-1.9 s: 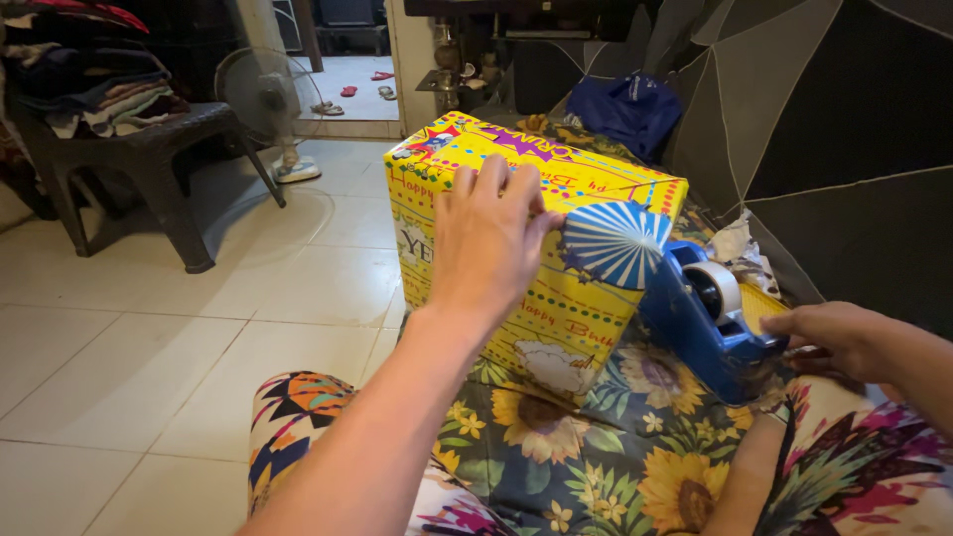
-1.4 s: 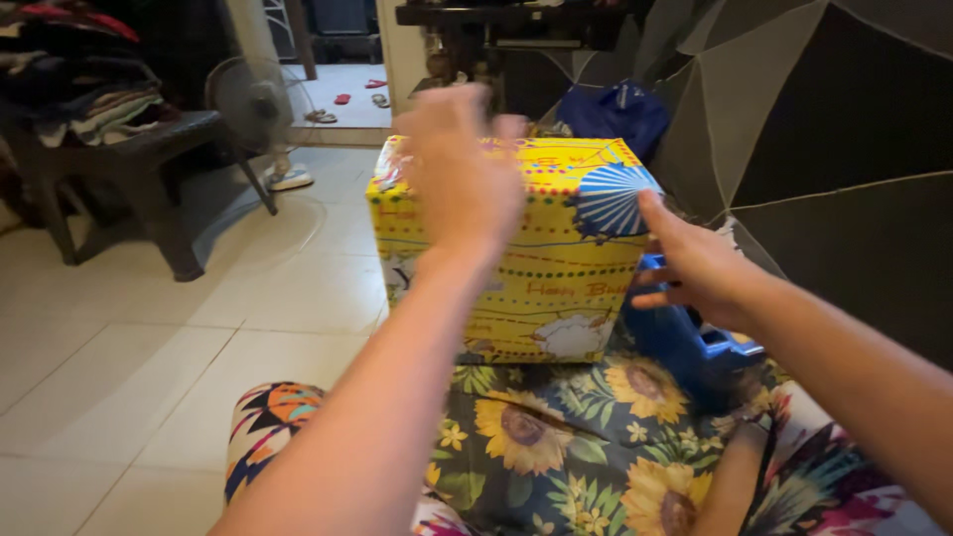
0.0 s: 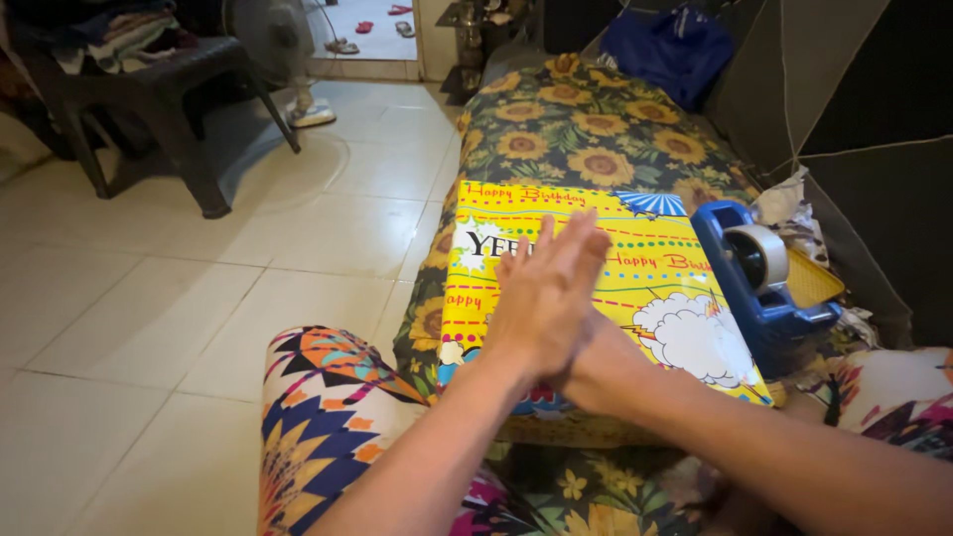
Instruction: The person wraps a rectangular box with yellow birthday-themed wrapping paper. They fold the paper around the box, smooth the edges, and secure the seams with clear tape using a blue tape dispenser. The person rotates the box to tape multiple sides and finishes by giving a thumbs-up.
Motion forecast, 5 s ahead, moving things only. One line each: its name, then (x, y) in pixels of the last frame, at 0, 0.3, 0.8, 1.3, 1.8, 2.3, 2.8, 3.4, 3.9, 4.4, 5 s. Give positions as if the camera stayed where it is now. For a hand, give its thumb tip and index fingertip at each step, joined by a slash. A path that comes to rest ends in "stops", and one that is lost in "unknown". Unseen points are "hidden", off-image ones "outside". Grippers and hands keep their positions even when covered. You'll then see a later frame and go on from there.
box wrapped in yellow birthday paper: (596, 305) (596, 305) (596, 305) (587, 323) (590, 329) (637, 309) (638, 275) (635, 280) (645, 285) (637, 286) (647, 284)
left hand: (598, 249)/(585, 218) (563, 285)/(559, 247) (512, 247)/(495, 209) (455, 287)/(444, 296) (464, 289)/(452, 295) (395, 188)/(483, 281) (455, 183)/(469, 202) (571, 166)/(560, 118) (580, 160)/(560, 115) (580, 167)/(561, 122) (601, 192)/(579, 138)
right hand: (529, 360)/(511, 298) (590, 256)/(596, 215) (672, 309)/(684, 266) (494, 352)/(486, 296) (645, 281)/(658, 242) (795, 223)/(769, 260) (821, 141)/(771, 206) (765, 236)/(710, 193) (719, 239)/(674, 197) (633, 241)/(632, 201) (740, 147)/(709, 162)

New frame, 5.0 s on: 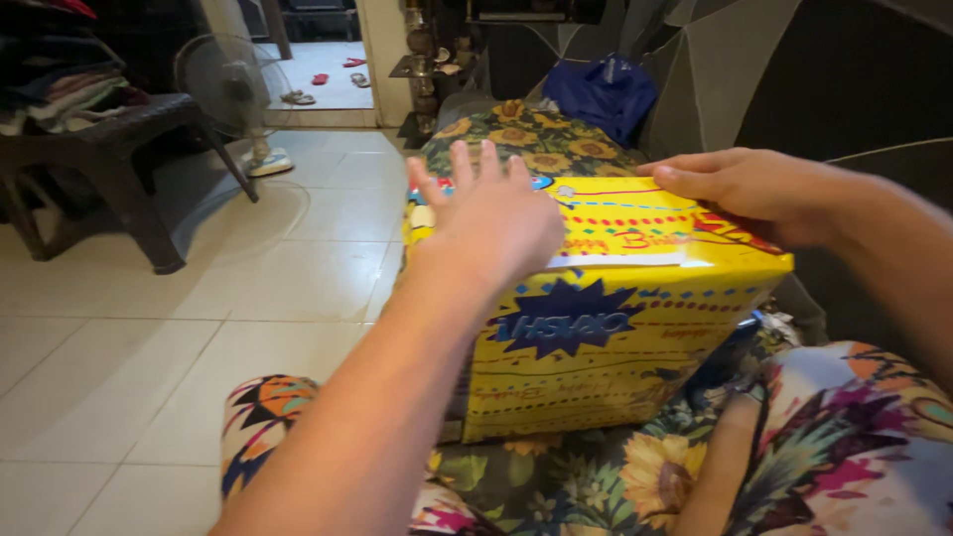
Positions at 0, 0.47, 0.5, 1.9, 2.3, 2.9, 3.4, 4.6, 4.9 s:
box wrapped in yellow birthday paper: (588, 298) (593, 291) (592, 291) (596, 294) (576, 295) (514, 227) (513, 229) (458, 282) (455, 284)
left hand: (542, 219)/(520, 172) (791, 308)/(676, 172) (790, 314)/(678, 174) (463, 207)/(436, 236) (386, 211)/(445, 215) (358, 187)/(353, 187) (491, 104)/(441, 77) (604, 215)/(567, 200) (600, 215)/(563, 201)
right hand: (656, 176)/(635, 189) (683, 174)/(656, 171) (687, 173)/(659, 170) (682, 164)/(648, 173) (671, 166)/(632, 177) (641, 148)/(618, 142) (641, 190)/(604, 253) (748, 317)/(753, 324) (757, 297)/(766, 313)

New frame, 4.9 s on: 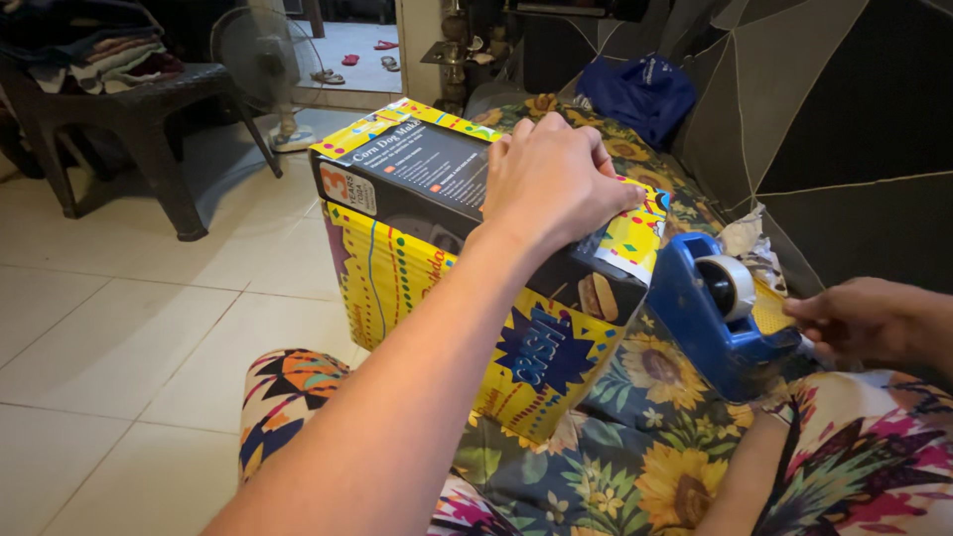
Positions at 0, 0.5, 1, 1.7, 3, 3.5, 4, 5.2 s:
box wrapped in yellow birthday paper: (484, 261) (484, 258) (473, 260) (479, 264) (475, 265) (461, 264) (525, 236) (522, 234)
left hand: (641, 200)/(602, 184) (640, 195)/(606, 184) (631, 194)/(606, 183) (636, 200)/(602, 120) (631, 194)/(593, 133) (277, 125)/(261, 97) (428, 211)/(388, 151) (534, 268)/(515, 213)
right hand: (789, 304)/(797, 321) (811, 350)/(819, 356) (779, 364)/(788, 361) (660, 186)/(631, 149) (641, 166)/(616, 195) (689, 178)/(662, 217) (664, 152)/(658, 114) (637, 217)/(620, 239)

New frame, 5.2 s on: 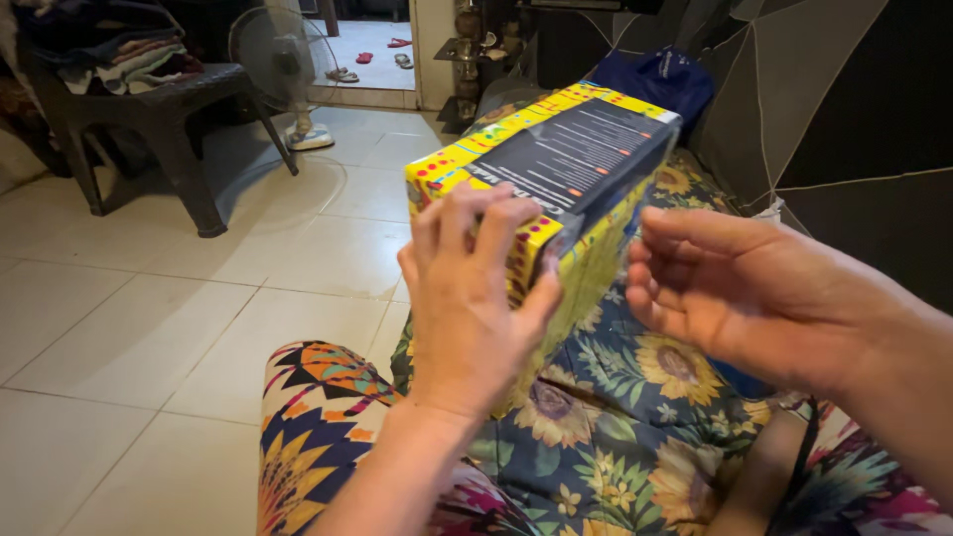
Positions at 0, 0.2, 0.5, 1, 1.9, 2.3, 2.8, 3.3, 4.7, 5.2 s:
box wrapped in yellow birthday paper: (543, 231) (549, 232) (555, 235) (545, 228) (514, 236) (493, 230) (491, 221) (502, 223) (548, 227) (563, 240)
left hand: (554, 264)/(537, 210) (566, 276)/(566, 213) (581, 289)/(582, 216) (581, 262)/(554, 219) (512, 264)/(460, 182) (470, 238)/(415, 173) (496, 245)/(452, 185) (524, 250)/(491, 189) (662, 244)/(604, 219) (596, 139)/(585, 106)
right hand: (658, 215)/(640, 237) (643, 223)/(620, 251) (606, 237)/(592, 253) (572, 263)/(565, 272) (595, 297)/(587, 315) (606, 273)/(615, 243) (536, 224)/(558, 154) (564, 218)/(605, 150) (607, 176)/(640, 140) (616, 169)/(622, 143)

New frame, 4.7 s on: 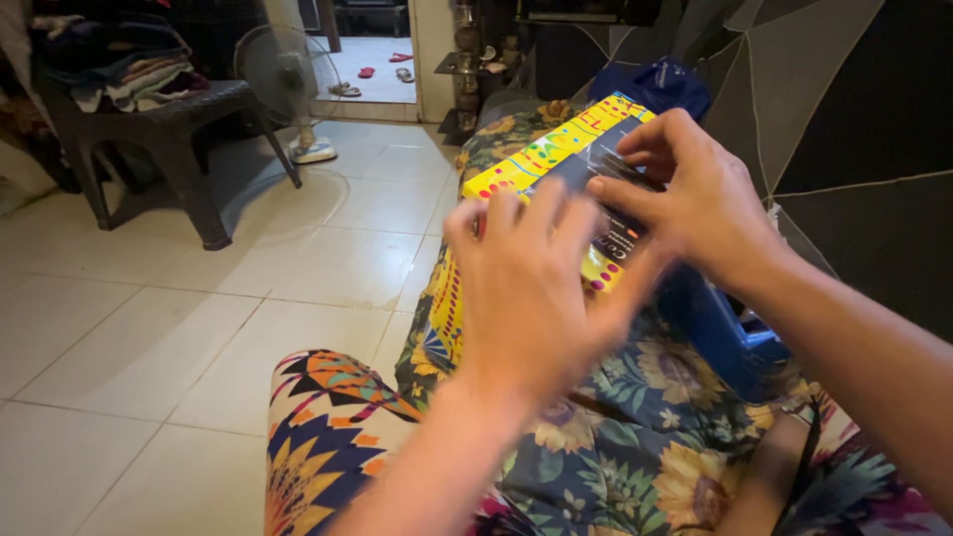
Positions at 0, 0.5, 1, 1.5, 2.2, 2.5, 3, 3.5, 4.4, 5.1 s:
box wrapped in yellow birthday paper: (543, 238) (560, 250) (559, 253) (559, 249) (561, 240) (558, 248) (549, 243) (554, 251) (519, 242) (534, 251)
left hand: (655, 255)/(598, 232) (590, 151)/(579, 119) (598, 156)/(578, 105) (609, 160)/(587, 121) (601, 124)/(598, 118) (600, 144)/(598, 139) (581, 144)/(584, 142) (608, 171)/(587, 158) (543, 149)/(517, 109) (564, 158)/(531, 111)
right hand: (601, 188)/(633, 153) (609, 180)/(615, 155) (614, 157)/(614, 143) (610, 160)/(623, 150) (641, 149)/(658, 125) (617, 160)/(623, 142) (606, 169)/(608, 152) (679, 152)/(663, 147) (543, 309)/(559, 238) (513, 377)/(530, 285)

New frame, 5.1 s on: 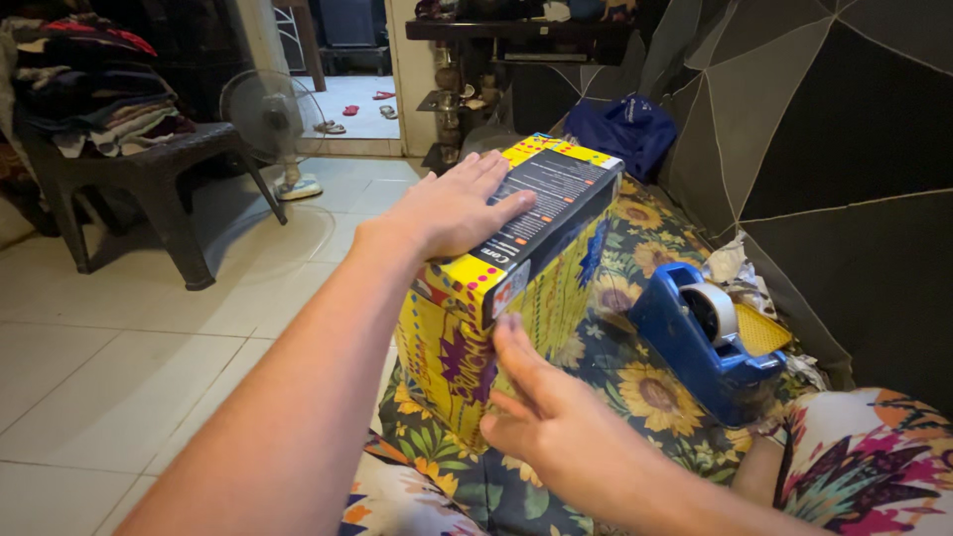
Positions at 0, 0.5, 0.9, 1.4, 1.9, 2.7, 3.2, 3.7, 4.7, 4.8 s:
box wrapped in yellow birthday paper: (506, 290) (502, 286) (470, 282) (426, 292) (434, 267) (512, 297) (516, 300) (518, 299) stops
left hand: (530, 202)/(500, 157) (544, 269)/(504, 162) (454, 231)/(444, 173) (376, 247)/(397, 188) (367, 234)/(379, 172) (541, 214)/(534, 181) (558, 233)/(548, 194) (562, 237)/(551, 196) (617, 260)/(568, 215) (620, 256)/(583, 220)
right hand: (486, 416)/(503, 323) (479, 456)/(429, 436) (593, 376)/(578, 390) (548, 303)/(583, 215) (578, 300)/(606, 259) (694, 228)/(684, 205) (771, 350)/(775, 355) (761, 347)/(769, 355) (637, 273)/(663, 228) (637, 268)/(662, 226)

